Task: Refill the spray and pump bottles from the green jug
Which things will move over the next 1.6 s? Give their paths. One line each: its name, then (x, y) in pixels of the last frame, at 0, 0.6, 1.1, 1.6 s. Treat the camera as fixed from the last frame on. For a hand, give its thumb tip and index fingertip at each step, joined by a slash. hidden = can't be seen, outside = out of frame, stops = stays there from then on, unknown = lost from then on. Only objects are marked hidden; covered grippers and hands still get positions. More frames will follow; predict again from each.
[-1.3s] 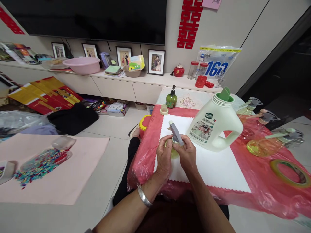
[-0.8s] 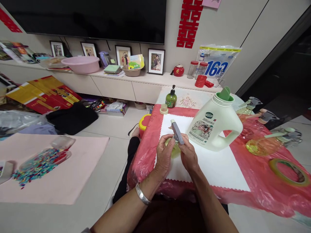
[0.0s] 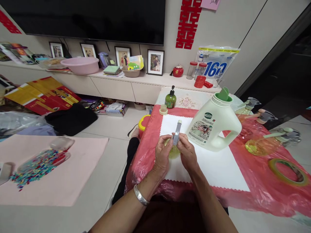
left hand: (174, 139)/(172, 138) (173, 138)/(171, 138) (171, 138)/(170, 137) (169, 152)/(166, 143)
right hand: (178, 141)/(173, 137) (176, 142)/(172, 137) (173, 142)/(173, 138) (179, 143)/(182, 141)

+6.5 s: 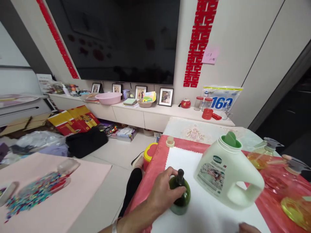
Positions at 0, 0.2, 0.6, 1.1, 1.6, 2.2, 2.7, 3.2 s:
black pump head: (180, 177) (185, 187) (186, 188) (188, 187) (188, 187) (185, 183) (250, 183) (220, 215)
left hand: (182, 189)/(179, 180) (186, 202)/(182, 187) (192, 216)/(179, 185) (192, 218)/(179, 185) (193, 220)/(179, 185) (193, 219)/(179, 184) (192, 219)/(179, 184) (191, 216)/(178, 182)

